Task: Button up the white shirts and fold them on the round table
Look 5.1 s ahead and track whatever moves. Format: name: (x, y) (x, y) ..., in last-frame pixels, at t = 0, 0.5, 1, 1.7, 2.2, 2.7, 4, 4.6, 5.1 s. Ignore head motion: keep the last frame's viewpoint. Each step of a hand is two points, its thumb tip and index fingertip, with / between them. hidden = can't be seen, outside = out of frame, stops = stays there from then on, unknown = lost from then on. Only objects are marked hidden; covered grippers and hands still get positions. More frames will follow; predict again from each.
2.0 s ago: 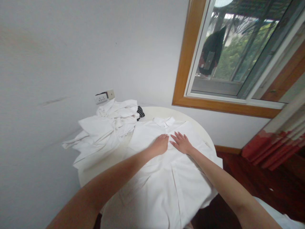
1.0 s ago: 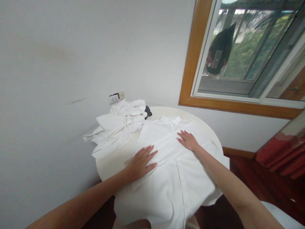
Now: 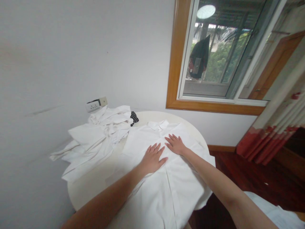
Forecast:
white button-up shirt: (162, 176) (165, 172) (167, 171) (168, 168) (159, 161) (158, 159) (163, 176) (163, 181) (163, 181)
left hand: (166, 160)/(165, 148) (166, 160)/(165, 149) (166, 160)/(165, 149) (165, 162)/(165, 150) (137, 128)/(139, 127) (138, 130)/(138, 128) (142, 153)/(149, 149) (149, 148)/(156, 143) (149, 162)/(154, 159)
right hand: (165, 145)/(165, 138) (179, 137)/(179, 133) (184, 131)/(185, 127) (181, 126)/(181, 123) (179, 127)/(180, 124) (180, 127)/(178, 122) (194, 150)/(183, 144) (186, 145)/(177, 143) (187, 160)/(179, 157)

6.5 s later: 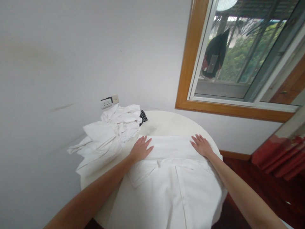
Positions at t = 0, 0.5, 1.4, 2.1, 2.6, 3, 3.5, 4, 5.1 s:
white button-up shirt: (171, 178) (170, 167) (170, 161) (173, 164) (175, 163) (175, 165) (174, 164) (173, 160) (171, 139)
left hand: (152, 147)/(151, 139) (154, 136)/(152, 130) (156, 131)/(159, 130) (170, 150)/(173, 142) (170, 188)/(176, 170) (163, 208)/(174, 194) (160, 208)/(167, 194) (137, 187)/(145, 182) (143, 129)/(145, 124)
right hand: (191, 143)/(192, 137) (188, 134)/(189, 130) (187, 128)/(186, 128) (176, 145)/(173, 138) (178, 168)/(174, 156) (183, 188)/(175, 174) (192, 209)/(182, 192) (218, 191)/(202, 179) (199, 131)/(201, 131)

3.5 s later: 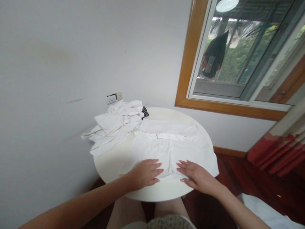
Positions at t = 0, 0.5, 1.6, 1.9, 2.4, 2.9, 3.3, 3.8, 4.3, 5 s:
white button-up shirt: (171, 149) (170, 146) (170, 131) (170, 130) (167, 130) (169, 130) (169, 131) (170, 130) (169, 128) (171, 131)
left hand: (158, 181)/(164, 172) (139, 166)/(146, 163) (144, 122)/(146, 118) (146, 120)/(149, 116) (162, 130)/(162, 126) (153, 128)/(152, 124) (150, 126)/(150, 123) (149, 126)/(149, 123) (167, 135)/(167, 131) (163, 136)/(161, 130)
right hand: (183, 182)/(176, 170) (207, 172)/(194, 163) (195, 125)/(197, 126) (195, 123)/(198, 123) (167, 131)/(168, 126) (178, 130)/(180, 127) (188, 128)/(190, 125) (194, 127)/(195, 125) (168, 134)/(166, 129) (180, 139)/(183, 134)

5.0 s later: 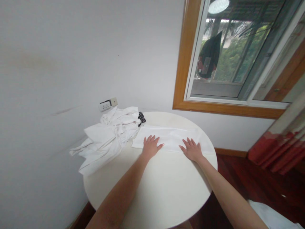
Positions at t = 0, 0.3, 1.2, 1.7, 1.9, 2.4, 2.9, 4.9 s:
white button-up shirt: (171, 139) (179, 142) (187, 130) (184, 130) (182, 128) stops
white long-sleeved shirt: (102, 138) (102, 138) (102, 138) (102, 138) (102, 138) (103, 140) (105, 138) (156, 164)
left hand: (163, 144)/(160, 138) (163, 144)/(161, 139) (162, 144)/(161, 138) (161, 144)/(161, 138) (151, 135)/(152, 127) (110, 124)/(97, 123) (107, 124)/(103, 122) (156, 149)/(160, 143)
right hand: (181, 147)/(184, 140) (184, 150)/(189, 145) (186, 135)/(190, 131) (187, 130)/(189, 128) (182, 130)/(182, 127) (170, 143)/(169, 139) (171, 142)/(169, 139) unknown

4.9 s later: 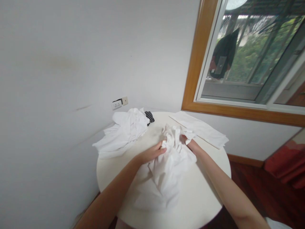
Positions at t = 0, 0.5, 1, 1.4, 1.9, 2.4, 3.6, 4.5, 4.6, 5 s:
white long-sleeved shirt: (165, 165) (173, 176) (170, 176) (169, 173) (170, 177) (172, 177) (170, 174) (171, 181) stops
left hand: (166, 150)/(169, 144) (167, 148)/(168, 145) (159, 143)/(160, 141) (155, 140)/(157, 139) (157, 144)/(156, 144) (161, 144)/(163, 144) (154, 127)/(151, 127) (155, 163)/(160, 154) (155, 162)/(160, 154) (157, 141)/(157, 138)

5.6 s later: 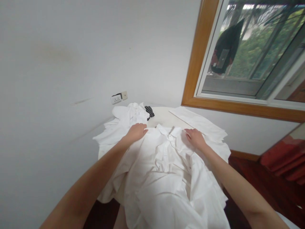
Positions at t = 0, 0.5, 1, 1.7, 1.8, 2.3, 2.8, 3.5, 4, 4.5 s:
white long-sleeved shirt: (167, 172) (164, 171) (161, 164) (163, 167) (163, 166) (164, 168) (163, 168) (161, 167) (162, 169) (162, 166)
left hand: (147, 130)/(146, 130) (140, 132)/(134, 134) (138, 109)/(138, 107) (153, 123)/(150, 122) (150, 118)/(149, 117) (160, 133)/(159, 127) (161, 135)/(159, 130) (160, 134)/(161, 130) (164, 134)/(165, 129) (165, 135)/(165, 130)
right hand: (185, 135)/(184, 131) (186, 126)/(187, 127) (187, 120)/(188, 120) (181, 123)/(181, 123) (181, 119)/(180, 118) (178, 127)/(180, 127) (171, 123)/(175, 126) (176, 125)/(175, 125) (165, 135)/(169, 129) (179, 136)/(180, 135)

